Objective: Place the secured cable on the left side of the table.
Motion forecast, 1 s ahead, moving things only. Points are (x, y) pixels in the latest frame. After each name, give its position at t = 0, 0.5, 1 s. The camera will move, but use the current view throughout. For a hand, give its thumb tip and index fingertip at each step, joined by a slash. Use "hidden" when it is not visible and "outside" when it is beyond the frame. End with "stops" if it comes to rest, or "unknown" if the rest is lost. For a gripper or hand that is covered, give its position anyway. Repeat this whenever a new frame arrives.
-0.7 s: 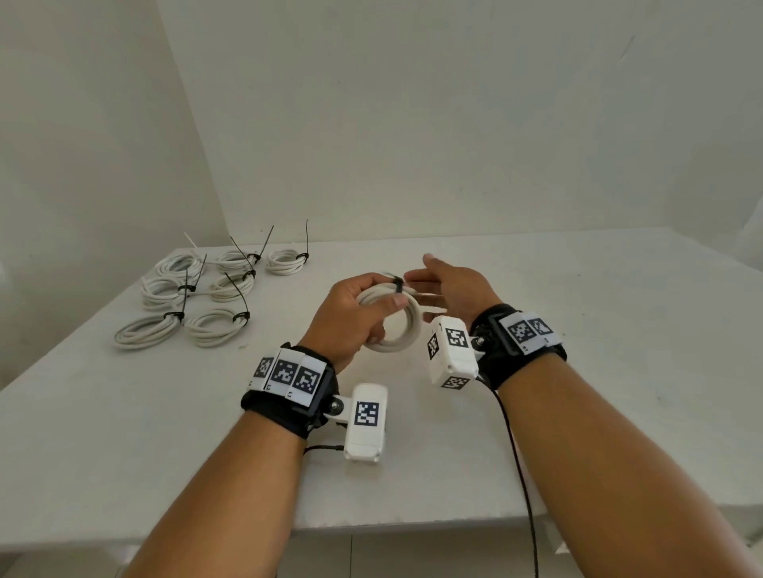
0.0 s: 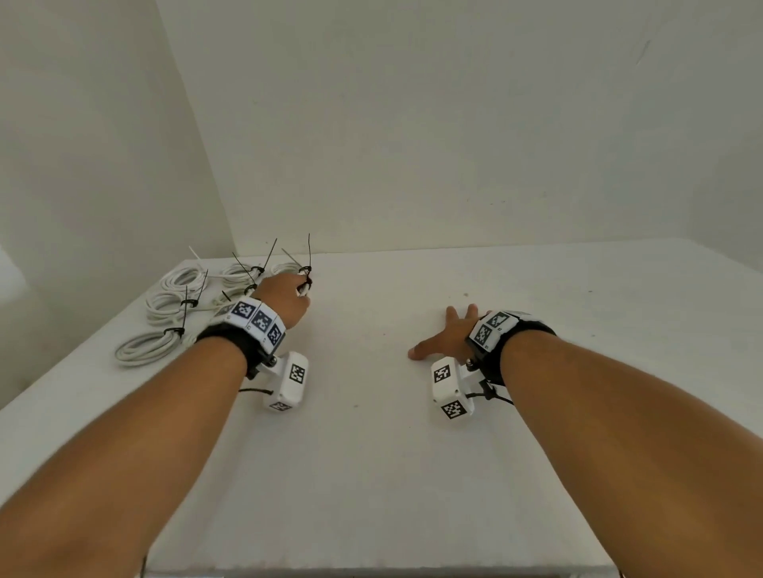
left hand: (304, 295)/(306, 290) (299, 297)/(299, 290) (295, 297)/(289, 294)

